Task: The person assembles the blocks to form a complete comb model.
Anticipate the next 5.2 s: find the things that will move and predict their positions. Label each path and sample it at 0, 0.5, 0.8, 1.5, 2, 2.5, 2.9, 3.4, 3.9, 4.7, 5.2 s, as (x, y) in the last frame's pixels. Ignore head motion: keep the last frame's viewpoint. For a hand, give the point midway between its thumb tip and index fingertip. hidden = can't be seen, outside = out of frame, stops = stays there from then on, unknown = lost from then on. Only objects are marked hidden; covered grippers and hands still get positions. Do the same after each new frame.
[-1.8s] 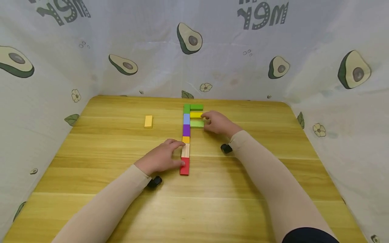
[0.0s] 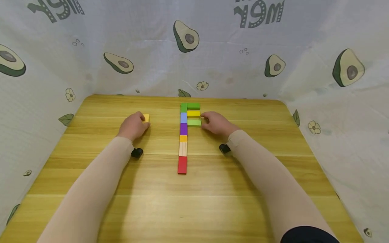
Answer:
light orange rectangular block: (145, 119) (150, 116) (174, 122) (192, 133) stops
left hand: (152, 122) (154, 119) (177, 124) (195, 133) stops

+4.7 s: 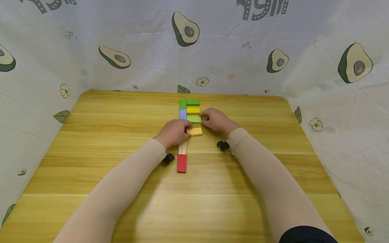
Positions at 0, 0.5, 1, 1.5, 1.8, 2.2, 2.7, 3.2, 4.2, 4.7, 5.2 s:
left hand: (198, 132) (197, 131) (196, 131) (195, 131) (193, 131) (194, 131) (194, 131) (194, 132) (195, 132) (188, 133) (190, 132)

